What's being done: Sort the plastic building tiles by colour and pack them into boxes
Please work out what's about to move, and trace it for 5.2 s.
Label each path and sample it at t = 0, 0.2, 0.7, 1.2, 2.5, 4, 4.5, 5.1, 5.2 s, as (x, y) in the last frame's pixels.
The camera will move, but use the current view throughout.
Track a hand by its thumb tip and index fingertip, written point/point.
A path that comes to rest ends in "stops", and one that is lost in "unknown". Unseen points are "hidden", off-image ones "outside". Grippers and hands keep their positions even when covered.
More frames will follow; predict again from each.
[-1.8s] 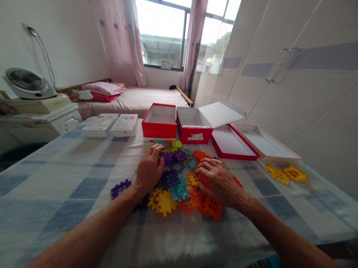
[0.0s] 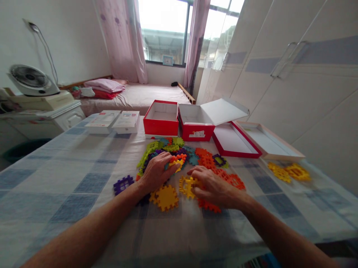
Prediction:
solid yellow square tile: (165, 198) (165, 198) (165, 198) (165, 198) (167, 188) hidden hidden hidden hidden
yellow lattice tile: (189, 187) (187, 187) (178, 172) (224, 163) (283, 177) hidden hidden hidden hidden
orange square frame tile: (179, 159) (179, 157) (174, 151) (170, 149) (166, 147) (169, 155) (178, 181) (175, 187) (175, 187)
left hand: (179, 164)/(176, 168) (179, 163)/(178, 162) (173, 155)/(176, 154) (168, 152)/(170, 153) (163, 152)/(168, 144) (167, 154)/(170, 148) (177, 167)/(184, 160) (174, 162)/(176, 153) (175, 163)/(177, 157)
right hand: (196, 186)/(193, 185) (192, 189)/(188, 185) (180, 174)/(178, 157) (225, 163)/(223, 156) (175, 196)/(167, 186) unknown

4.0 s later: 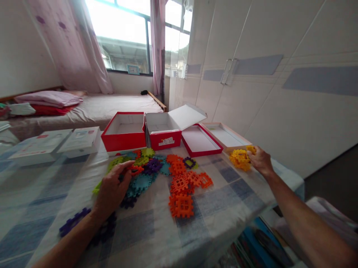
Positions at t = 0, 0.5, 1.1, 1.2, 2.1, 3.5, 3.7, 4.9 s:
orange square frame tile: (135, 170) (146, 197) (143, 204) (143, 204) hidden hidden hidden hidden
solid purple tile: hidden hidden (148, 175) (149, 178) (164, 189) stops
left hand: (131, 170)/(134, 162) (142, 183)/(149, 172) (142, 176)/(143, 167) (143, 177)/(145, 170) (144, 178)/(147, 175) (139, 174)/(142, 175) stops

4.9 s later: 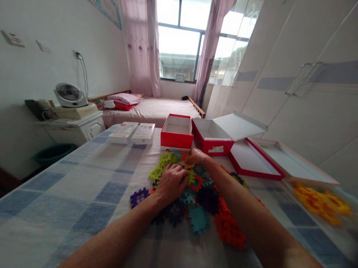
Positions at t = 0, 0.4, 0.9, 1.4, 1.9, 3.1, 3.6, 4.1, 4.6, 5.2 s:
yellow openwork tile: (189, 164) (188, 157) (279, 180) (335, 193) hidden hidden hidden hidden hidden hidden
solid purple tile: (209, 199) (209, 199) (209, 199) (209, 199) (209, 199) (215, 201) (210, 201) (199, 200) (200, 199) (196, 194)
left hand: (189, 177)/(190, 177) (188, 176)/(189, 177) (189, 178)/(190, 176) (189, 171)/(190, 168) (166, 175)/(165, 170) (159, 163)/(160, 158) (175, 171)/(178, 167) (182, 184)/(182, 181) (196, 217)/(202, 207) (191, 202)/(198, 194)
right hand: (186, 164)/(188, 161) (187, 160)/(189, 155) (278, 175)/(278, 174) (331, 191)/(337, 191) (242, 180)/(240, 170) (179, 221)/(170, 211) (207, 198)/(205, 185) (222, 213)/(218, 210) (228, 196)/(224, 190) (254, 197)/(252, 187)

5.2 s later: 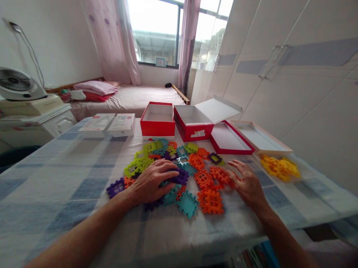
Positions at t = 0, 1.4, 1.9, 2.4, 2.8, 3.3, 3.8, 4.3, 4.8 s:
solid lime green tile: hidden hidden hidden hidden (217, 158) (217, 158) (217, 156) (209, 163) (205, 162)
purple square frame tile: (215, 159) (215, 159) (215, 159) (215, 159) (215, 159) (217, 158) (217, 157) (208, 177) (208, 177)
solid purple tile: (179, 176) (163, 162) hidden hidden hidden hidden hidden hidden hidden
left hand: (174, 183)/(180, 176) (163, 160)/(166, 151) (150, 151)/(152, 147) (158, 156)/(161, 154) (155, 153)/(160, 152) (136, 135)/(140, 138) (125, 144)/(129, 146) (128, 144)/(133, 147) (129, 145)/(134, 148)
right hand: (229, 170)/(228, 163) (229, 173)/(228, 168) (229, 172)/(227, 168) (221, 179)/(221, 167) (225, 175)/(222, 167) (214, 159)/(220, 158) (213, 160)/(214, 157) (211, 158)/(209, 161) (210, 157)/(205, 149)

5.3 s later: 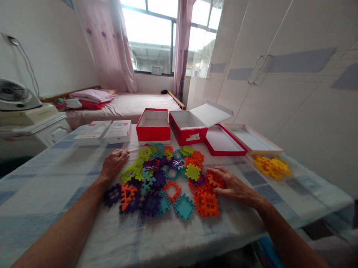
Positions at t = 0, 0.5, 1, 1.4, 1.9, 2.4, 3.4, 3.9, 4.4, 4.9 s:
solid lime green tile: (193, 172) (193, 172) (193, 172) (193, 172) (193, 172) (193, 172) (192, 183) (185, 195) stops
pair of orange lattice tiles: (216, 179) (237, 169) (242, 173) (242, 173) (242, 173) (242, 173) (242, 173) hidden hidden hidden
bunch of orange square tiles: (205, 199) (205, 199) (203, 191) (215, 182) (219, 182) (229, 175) (243, 178) stops
small stack of orange tiles: (195, 159) (195, 159) (195, 159) (195, 159) (195, 159) (195, 159) (195, 159) (192, 161) (197, 164) (194, 167)
right hand: (214, 188)/(206, 169) (234, 170)/(243, 158) (198, 198)/(200, 175) (222, 185)/(218, 173) (208, 188)/(209, 177) (224, 178)/(224, 165) (200, 177)/(197, 178) (191, 157)/(192, 151) (198, 156)/(197, 149) (196, 172)/(192, 165)

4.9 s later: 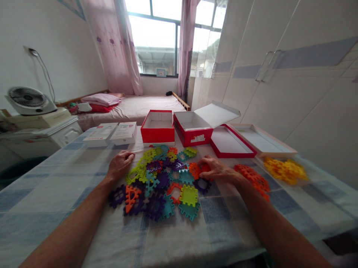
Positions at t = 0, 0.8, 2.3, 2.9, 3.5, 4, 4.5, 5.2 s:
small stack of orange tiles: (199, 170) (198, 167) (209, 173) (247, 167) (243, 165) stops
left hand: (134, 155)/(136, 156) (134, 155)/(136, 156) (134, 155)/(136, 156) (134, 155)/(136, 157) (134, 155)/(136, 157) (134, 155)/(138, 156) (139, 155)/(142, 155) (144, 153)/(145, 157)
right hand: (201, 175)/(197, 167) (196, 166)/(196, 164) (211, 171)/(212, 168) (252, 162)/(251, 158) (236, 179)/(234, 165) (192, 166)/(187, 159) (175, 155)/(176, 151) (161, 163)/(159, 164)

